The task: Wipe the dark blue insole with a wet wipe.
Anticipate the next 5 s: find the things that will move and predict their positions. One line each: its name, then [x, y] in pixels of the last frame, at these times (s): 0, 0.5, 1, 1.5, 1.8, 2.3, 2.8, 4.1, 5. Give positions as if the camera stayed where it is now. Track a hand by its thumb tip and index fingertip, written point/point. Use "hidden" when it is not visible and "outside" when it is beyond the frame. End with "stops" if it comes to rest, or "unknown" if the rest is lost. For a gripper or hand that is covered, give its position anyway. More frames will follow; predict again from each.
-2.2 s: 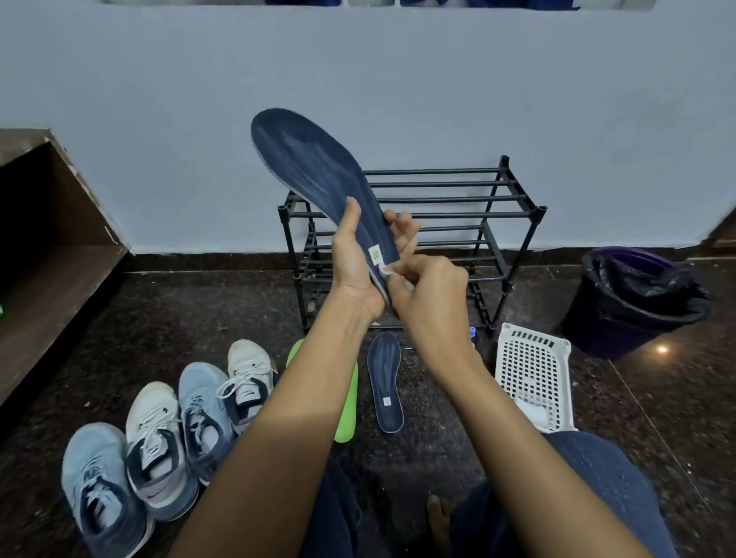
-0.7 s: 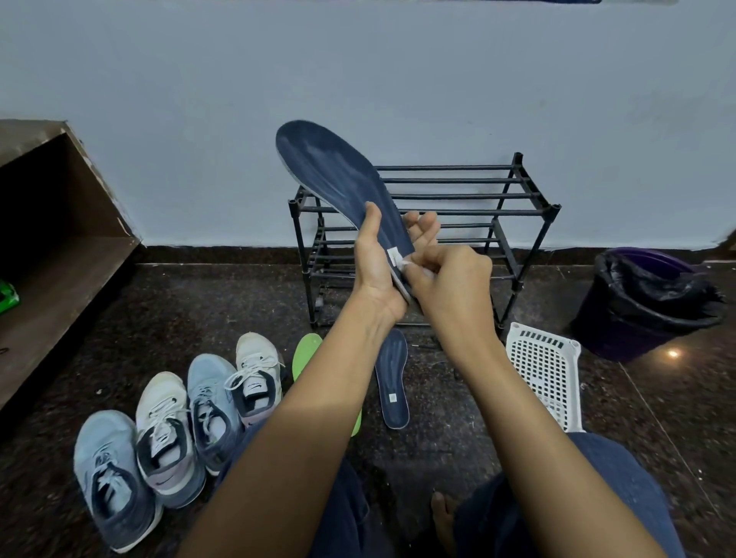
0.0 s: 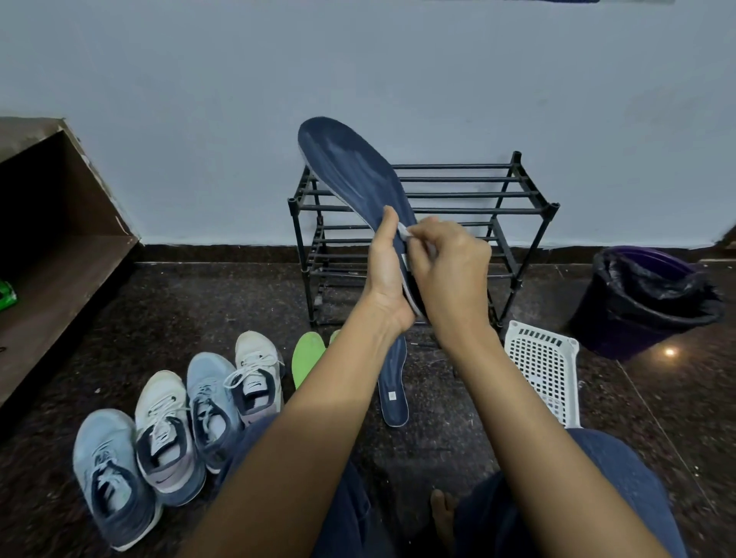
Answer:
dark blue insole: [374, 199] [360, 193] [351, 197] [354, 186] [350, 192] [380, 195] [380, 189] [375, 208] [366, 193]
white wet wipe: [404, 232] [404, 254] [408, 281] [412, 260] [414, 291] [390, 246] [390, 239] [384, 251] [391, 245]
left hand: [392, 206]/[437, 231] [376, 192]/[416, 213] [364, 187]/[403, 204] [374, 185]/[411, 208] [361, 181]/[401, 200] [374, 182]/[431, 211] [377, 188]/[432, 215] [377, 194]/[413, 206] [387, 194]/[418, 220]
right hand: [413, 239]/[407, 230] [406, 255]/[406, 248] [402, 267]/[404, 269] [408, 248]/[410, 251] [407, 279]/[409, 286] [398, 251]/[392, 240] [404, 247]/[392, 235] [393, 252]/[383, 244] [401, 247]/[392, 236]

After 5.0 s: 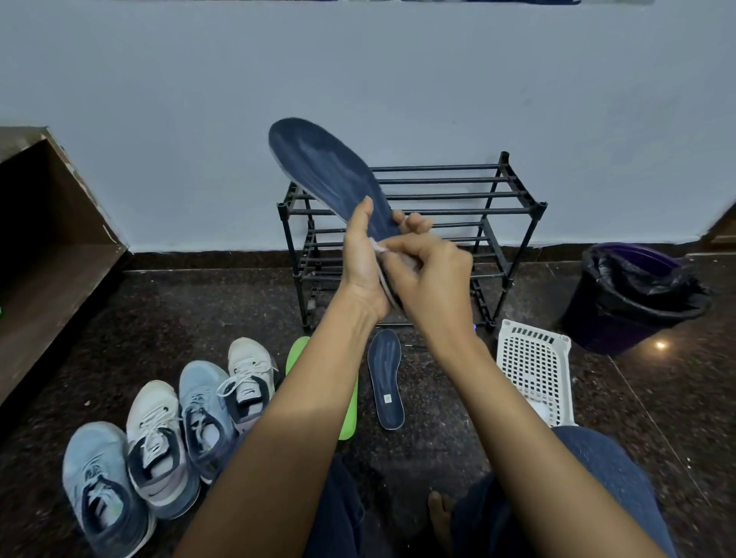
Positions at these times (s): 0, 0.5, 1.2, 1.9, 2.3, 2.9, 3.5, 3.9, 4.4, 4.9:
dark blue insole: [353, 198] [348, 185] [344, 196] [339, 197] [363, 201] [351, 201] [349, 209] [352, 206] [359, 205] [357, 223]
white wet wipe: [379, 249] [395, 235] [390, 241] [387, 266] [398, 240] [392, 249] [392, 268] [390, 242] [391, 243] [384, 271]
left hand: [374, 198]/[405, 223] [376, 195]/[414, 211] [384, 205]/[407, 224] [375, 205]/[400, 223] [391, 217]/[429, 228] [381, 215]/[410, 231] [373, 208]/[402, 222] [384, 220]/[413, 233] [381, 218]/[419, 232] [368, 209]/[403, 225]
right hand: [389, 250]/[379, 240] [409, 243]/[402, 230] [402, 247]/[393, 236] [384, 259]/[378, 249] [411, 246]/[403, 237] [397, 254]/[388, 245] [389, 261]/[385, 255] [405, 246]/[396, 238] [403, 244]/[395, 239] [377, 267]/[371, 254]

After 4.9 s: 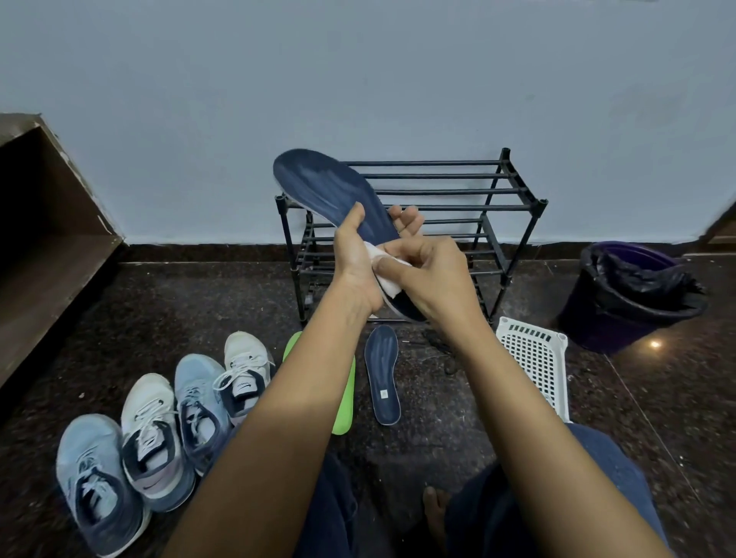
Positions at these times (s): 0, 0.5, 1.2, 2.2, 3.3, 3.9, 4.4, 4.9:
dark blue insole: [357, 216] [369, 207] [369, 203] [371, 210] [365, 207] [358, 201] [361, 193] [373, 204]
white wet wipe: [383, 266] [410, 221] [399, 235] [400, 238] [387, 235] [372, 239] [372, 247] [388, 240]
left hand: [368, 202]/[403, 219] [392, 213]/[432, 225] [386, 216]/[427, 234] [385, 212]/[427, 229] [367, 179]/[407, 218] [359, 181]/[405, 204] [355, 176]/[408, 201] [378, 178]/[419, 206]
right hand: [377, 261]/[370, 248] [424, 224]/[418, 221] [410, 235]/[404, 231] [416, 239]/[408, 228] [403, 238]/[402, 230] [387, 250]/[375, 235] [387, 252]/[374, 241] [403, 243]/[387, 233]

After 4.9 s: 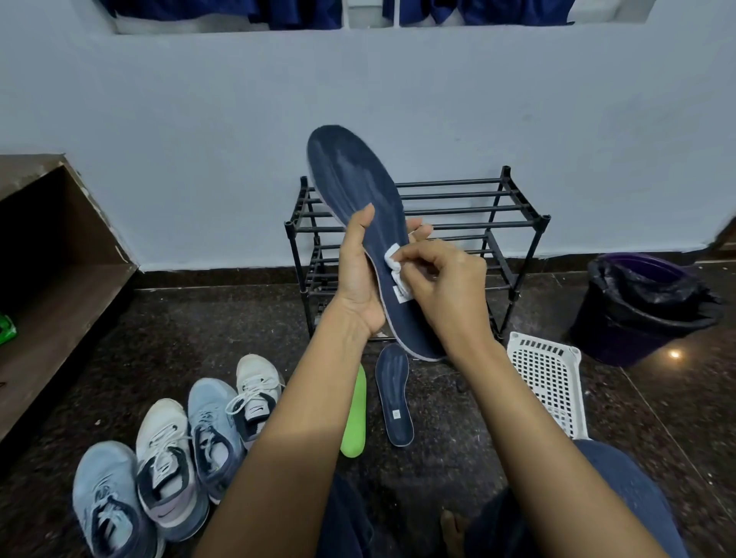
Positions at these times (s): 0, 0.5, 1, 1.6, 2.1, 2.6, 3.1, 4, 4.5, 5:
dark blue insole: [379, 230] [375, 230] [364, 220] [364, 231] [363, 235] [363, 234] [363, 241] [371, 237] [372, 247] [369, 243]
white wet wipe: [394, 263] [397, 256] [384, 272] [389, 263] [386, 268] [386, 283] [383, 295] [394, 265] stops
left hand: [383, 206]/[424, 230] [396, 222]/[419, 241] [389, 216]/[415, 233] [383, 230]/[413, 241] [379, 235]/[412, 241] [376, 233]/[412, 239] [365, 232]/[401, 237] [380, 241]/[419, 248] [380, 245]/[418, 258] [378, 243]/[419, 248]
right hand: [409, 266]/[393, 257] [408, 260]/[396, 248] [391, 275]/[381, 265] [395, 264]/[387, 254] [393, 268]/[385, 258] [393, 275]/[385, 266] [385, 286]/[379, 277] [404, 258]/[398, 254] stops

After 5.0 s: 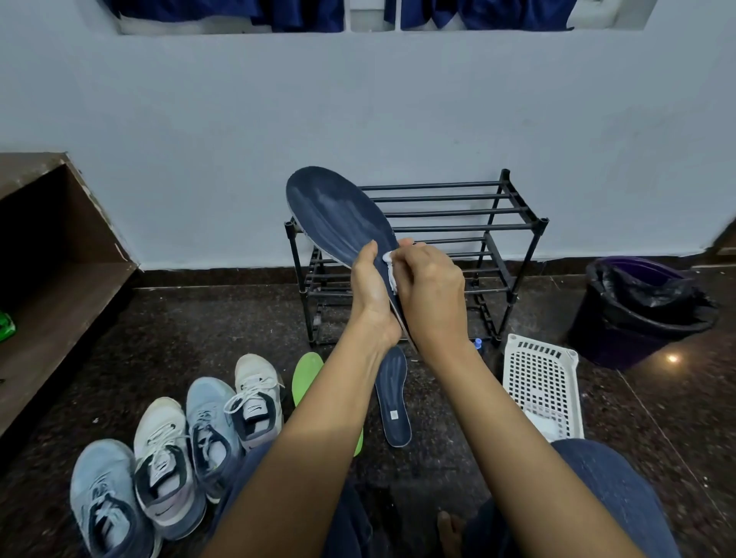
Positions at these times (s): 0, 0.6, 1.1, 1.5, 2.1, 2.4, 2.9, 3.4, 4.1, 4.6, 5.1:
dark blue insole: [368, 244] [373, 250] [370, 254] [380, 255] [382, 259] [381, 249] [373, 244] [368, 241] [372, 246] [379, 249] [377, 251]
white wet wipe: [390, 266] [391, 267] [381, 299] [380, 277] [394, 277] [380, 278] [376, 276] [373, 276] [380, 262] [387, 264] [384, 267]
left hand: [377, 243]/[417, 249] [383, 248]/[419, 256] [370, 236]/[407, 237] [381, 230]/[420, 244] [370, 211]/[413, 228] [389, 220]/[420, 233] [376, 219]/[408, 229] [371, 228]/[405, 231] [373, 242]/[414, 242] [384, 242]/[422, 249] [378, 244]/[415, 249]
right hand: [400, 256]/[395, 258] [403, 259]/[397, 257] [386, 291]/[375, 284] [386, 266]/[378, 259] [399, 267]/[387, 263] [386, 266]/[374, 256] [382, 266]/[372, 255] [380, 266]/[372, 257] [387, 254]/[381, 246] [393, 253]/[387, 248] [392, 261]/[384, 256]

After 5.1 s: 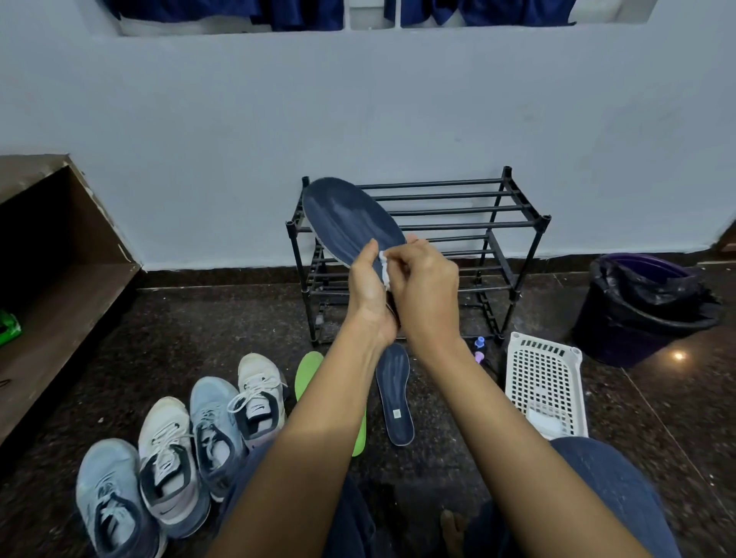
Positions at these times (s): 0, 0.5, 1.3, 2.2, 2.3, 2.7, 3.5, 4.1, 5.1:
dark blue insole: [377, 250] [390, 267] [389, 277] [389, 275] [392, 278] [389, 270] [386, 273] [390, 281] [388, 285]
white wet wipe: [384, 266] [392, 284] [392, 267] [391, 280] [394, 268] [389, 286] [375, 287] [377, 280] [379, 287]
left hand: [378, 242]/[415, 247] [385, 215]/[420, 229] [392, 239]/[419, 251] [380, 244]/[417, 248] [387, 245]/[416, 252] [375, 243]/[413, 246] [373, 218]/[411, 227] [375, 229]/[418, 237] [365, 236]/[408, 239]
right hand: [392, 260]/[385, 255] [395, 271]/[387, 265] [402, 256]/[396, 252] [397, 265]/[392, 262] [402, 256]/[396, 253] [395, 275]/[388, 272] [382, 275]/[368, 268] [382, 268]/[372, 259] [383, 276]/[374, 265]

